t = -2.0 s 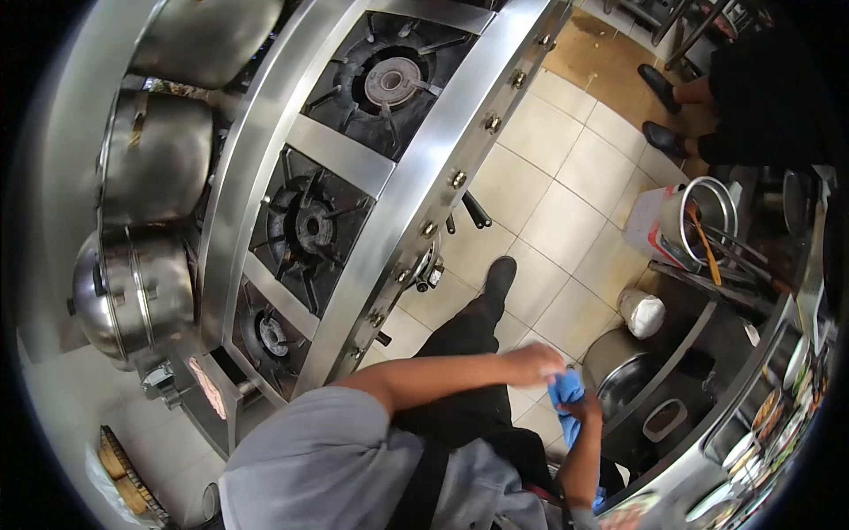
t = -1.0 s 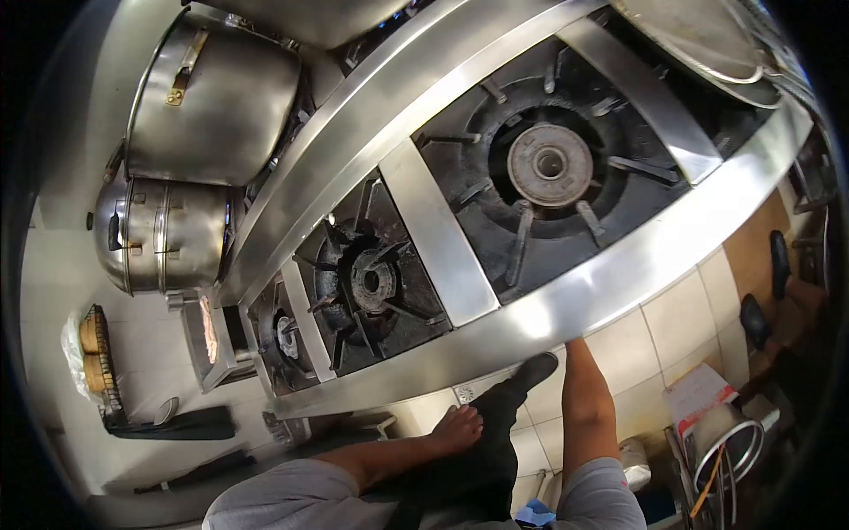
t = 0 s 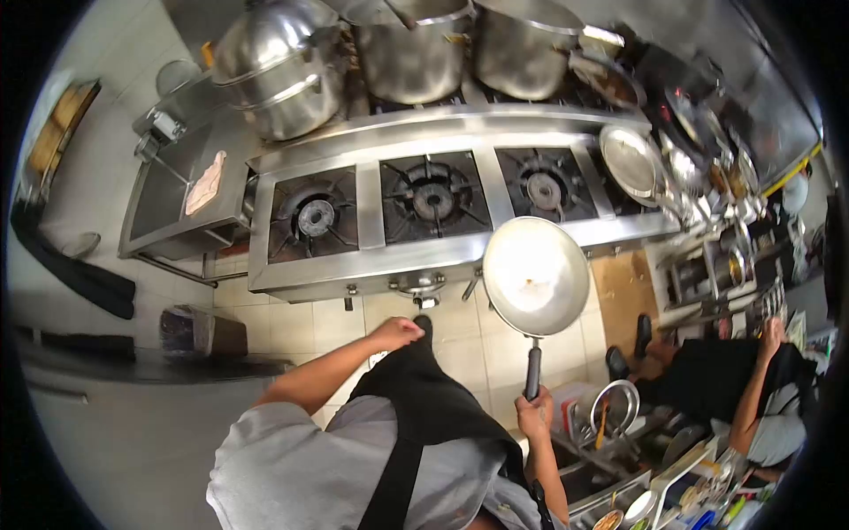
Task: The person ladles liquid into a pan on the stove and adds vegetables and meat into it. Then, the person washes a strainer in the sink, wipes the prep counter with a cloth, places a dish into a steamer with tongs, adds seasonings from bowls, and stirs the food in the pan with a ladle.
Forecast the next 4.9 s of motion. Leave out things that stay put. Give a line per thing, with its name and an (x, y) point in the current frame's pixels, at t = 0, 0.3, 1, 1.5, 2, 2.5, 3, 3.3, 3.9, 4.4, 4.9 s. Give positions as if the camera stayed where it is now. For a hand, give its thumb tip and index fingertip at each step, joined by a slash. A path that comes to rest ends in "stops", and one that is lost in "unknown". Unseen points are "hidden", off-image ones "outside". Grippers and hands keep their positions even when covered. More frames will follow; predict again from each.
silver frying pan with black handle: (536, 278) (444, 184) (423, 169) (429, 163) (464, 136) (522, 90) (540, 82) (547, 84) (547, 61) (543, 47) (516, 76)
long steel ladle: (395, 11) (395, 11) (385, 2) outside (587, 21) (588, 16) (584, 22) (575, 24) (580, 11) (603, 19) (572, 122)
left hand: (421, 336)/(418, 335) (463, 268)/(463, 264) (397, 249)/(398, 252) (404, 245)/(398, 247) (456, 231)/(447, 223) (519, 188)/(510, 183) (524, 171)/(515, 167) (530, 168)/(523, 165) (532, 140)/(526, 137) (531, 122)/(525, 120) (509, 154)/(502, 152)
right hand: (521, 399)/(527, 398) (439, 279)/(449, 277) (389, 14)/(398, 2) (490, 3)/(484, 2) (647, 50)/(646, 53) (634, 47)/(632, 48) (607, 39)/(607, 46) (589, 23)/(588, 25) outside/(596, 5) (651, 15)/(627, 19) (613, 154)/(598, 151)

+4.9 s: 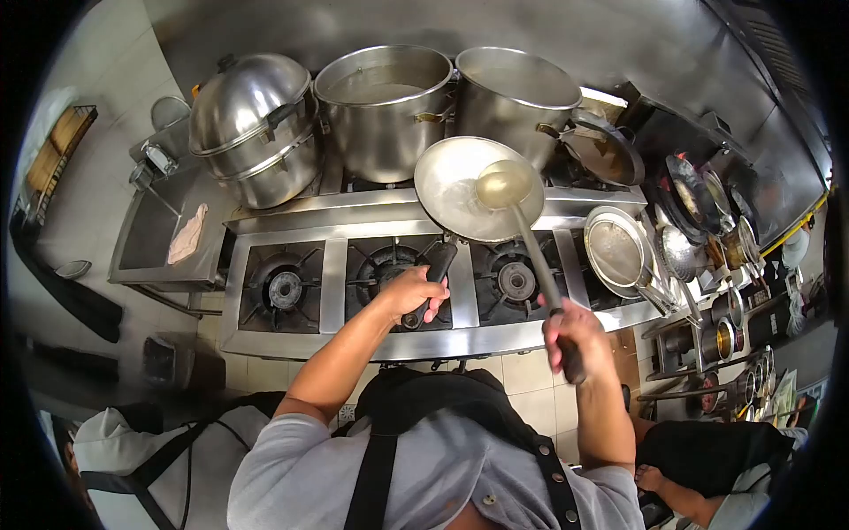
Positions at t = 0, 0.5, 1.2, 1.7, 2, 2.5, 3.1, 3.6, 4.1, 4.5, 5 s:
silver frying pan with black handle: (471, 193) (489, 189) (510, 176) (506, 167) (505, 161) (486, 172) (476, 192) (506, 173) (507, 170) stops
long steel ladle: (532, 249) (563, 233) (569, 103) (575, 86) (594, 84) (559, 207) (542, 252) (575, 101) (571, 95) (591, 85) (584, 157)
left hand: (448, 293)/(442, 287) (459, 296)/(453, 290) (480, 286)/(473, 281) (477, 273)/(470, 269) (476, 265)/(469, 262) (462, 272)/(457, 267) (455, 294)/(448, 293) (477, 285)/(471, 278) (479, 279)/(473, 275) (480, 269)/(474, 265) (477, 273)/(471, 266)
right hand: (557, 322)/(545, 306) (589, 343)/(578, 309) (569, 99)/(566, 103) (606, 70)/(580, 85) (635, 77)/(605, 88) (611, 242)/(580, 239) (565, 369)/(568, 332) (576, 123)/(578, 129) (594, 81)/(575, 92) (624, 76)/(598, 87) (638, 187)/(604, 185)

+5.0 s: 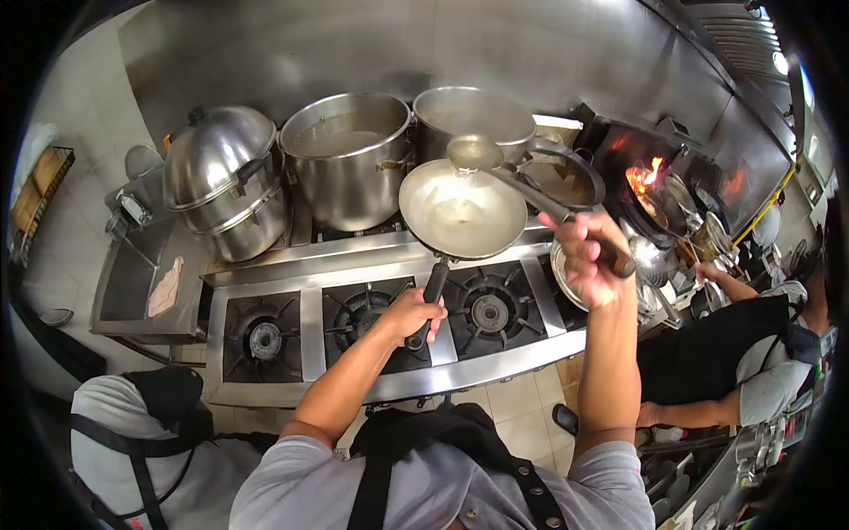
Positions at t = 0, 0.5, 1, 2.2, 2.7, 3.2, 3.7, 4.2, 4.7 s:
silver frying pan with black handle: (463, 209) (426, 275) (383, 320) (371, 318) (421, 335) (404, 334) (387, 332) (372, 324) (370, 322)
long steel ladle: (533, 196) (500, 329) (479, 349) (393, 100) hidden hidden hidden (406, 187) (347, 111)
left hand: (445, 313)/(440, 307) (437, 376)/(431, 370) (423, 406)/(416, 402) (390, 409)/(384, 405) (471, 409)/(467, 409) (551, 440)/(545, 443) (410, 420)/(405, 430) (391, 400)/(392, 407) (389, 391)/(389, 399)
right hand: (587, 216)/(555, 219) (513, 402)/(505, 377) (526, 406)/(510, 387) (364, 176)/(376, 167) (558, 420)/(565, 411) outside/(649, 518) (639, 514)/(649, 497) (596, 384)/(598, 359) (355, 138)/(373, 121)

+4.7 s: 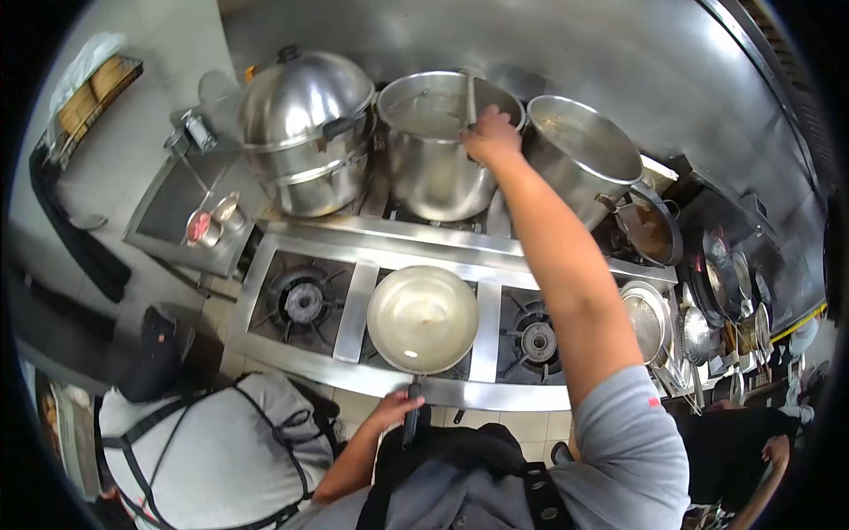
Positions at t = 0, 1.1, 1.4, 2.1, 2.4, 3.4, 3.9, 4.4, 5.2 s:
long steel ladle: (471, 101) (664, 200) (675, 182) (654, 184) (671, 187) (689, 279) (547, 378) (544, 375) (532, 356)
left hand: (422, 399)/(419, 404) (415, 411)/(410, 419) (415, 414)/(411, 421) (409, 410)/(404, 417) (414, 413)/(411, 420) (428, 417)/(424, 424) (413, 421)/(409, 422) (405, 416)/(401, 414) (406, 398)/(404, 399)
right hand: (469, 132)/(492, 119) (687, 247)/(682, 239) (679, 229)/(678, 231) (679, 174)/(661, 182) (696, 175)/(675, 181) (723, 275)/(689, 280) (577, 398)/(555, 394) (565, 417)/(549, 405) (569, 416)/(550, 400)

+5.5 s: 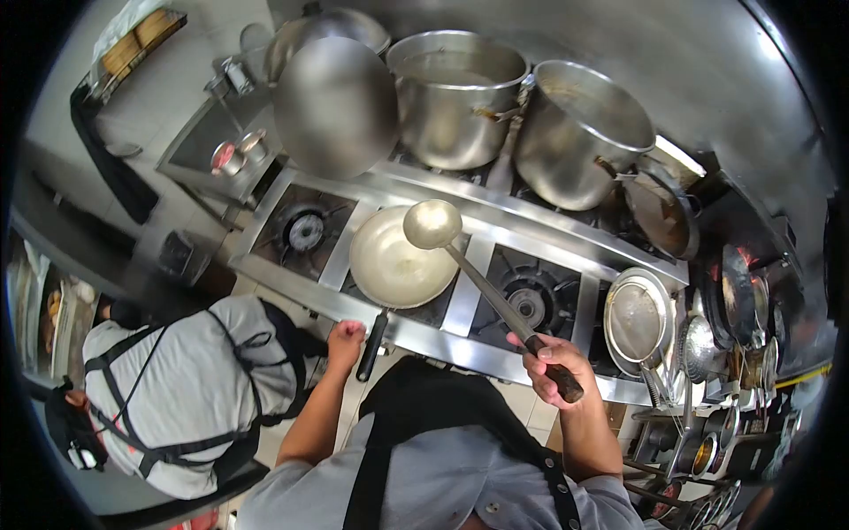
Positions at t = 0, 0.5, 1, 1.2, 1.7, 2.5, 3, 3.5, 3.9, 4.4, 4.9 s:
long steel ladle: (488, 291) (632, 165) (610, 160) (601, 157) (610, 93) (601, 112) stops
steel mixing bowl: hidden hidden hidden hidden hidden outside outside outside outside outside (343, 447)
raw vegetables and meat: hidden hidden hidden hidden hidden outside outside outside outside outside (345, 445)
left hand: (362, 329)/(361, 330) (359, 334)/(360, 334) (365, 346)/(362, 346) (369, 346)/(365, 346) (360, 349)/(357, 349) (367, 383)/(355, 379) (377, 419)/(365, 417) (291, 522)/(294, 510) outside outside (351, 485)/(340, 471)
right hand: (548, 352)/(517, 338) (683, 240)/(649, 224) (594, 248)/(603, 229) (591, 240)/(607, 218) (608, 134)/(614, 125) (590, 238)/(602, 208) (490, 353)/(485, 326) (354, 473)/(333, 452) outside/(307, 529) (365, 506)/(345, 492) (399, 458)/(395, 437)

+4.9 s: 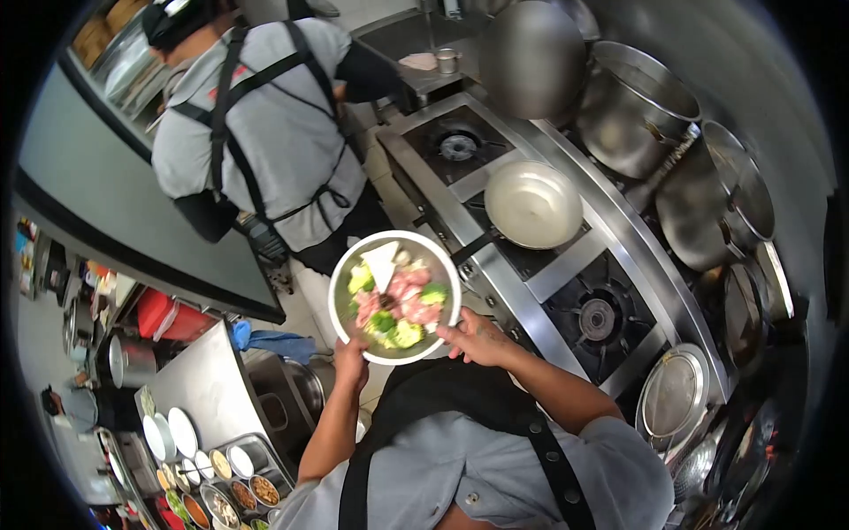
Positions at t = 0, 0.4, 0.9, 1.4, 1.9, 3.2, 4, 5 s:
steel mixing bowl: (394, 297) (550, 229) (557, 188) (552, 191) (551, 182) (569, 142) (560, 182) (581, 194)
raw vegetables and meat: (394, 299) (547, 233) (557, 198) (551, 197) (546, 193) (530, 210) stops
left hand: (364, 344)/(363, 327) (485, 256)/(484, 242) (463, 248)/(461, 245) (464, 258)/(462, 259) (465, 253)/(466, 249) (423, 310)/(419, 302) (439, 327)/(434, 318) (384, 333)/(381, 324)
right hand: (442, 331)/(447, 318) (572, 272)/(565, 266) (581, 206)/(576, 217) (576, 201)/(578, 203) (575, 184)/(577, 184) (601, 174)/(608, 144) (594, 205)/(602, 185) (585, 225)/(582, 224)

